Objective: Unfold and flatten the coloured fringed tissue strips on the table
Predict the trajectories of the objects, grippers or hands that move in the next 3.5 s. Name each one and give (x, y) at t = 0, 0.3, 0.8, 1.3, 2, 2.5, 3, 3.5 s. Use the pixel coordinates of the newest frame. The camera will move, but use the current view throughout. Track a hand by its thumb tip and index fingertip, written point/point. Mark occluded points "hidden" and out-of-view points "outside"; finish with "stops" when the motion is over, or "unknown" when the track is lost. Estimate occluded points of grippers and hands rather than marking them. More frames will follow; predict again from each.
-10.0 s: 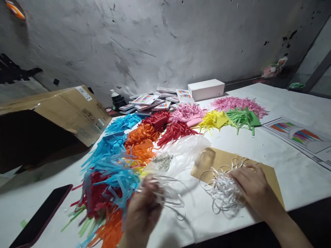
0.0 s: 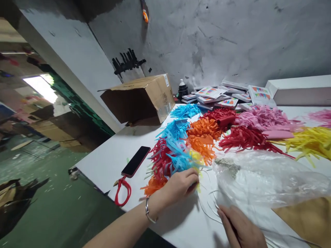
length of white ribbon: hidden (211, 198) (228, 217) (258, 238) outside (270, 246) outside outside
left hand: (195, 183)/(198, 185) (203, 198)/(206, 201) (219, 217)/(226, 209) outside outside outside outside outside/(296, 242)

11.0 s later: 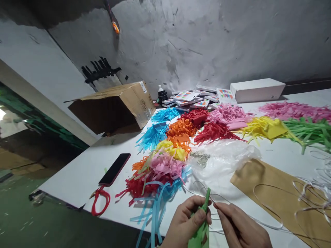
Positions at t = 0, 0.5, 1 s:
left hand: (205, 211)/(208, 205) (207, 213)/(210, 208) (208, 217)/(213, 210)

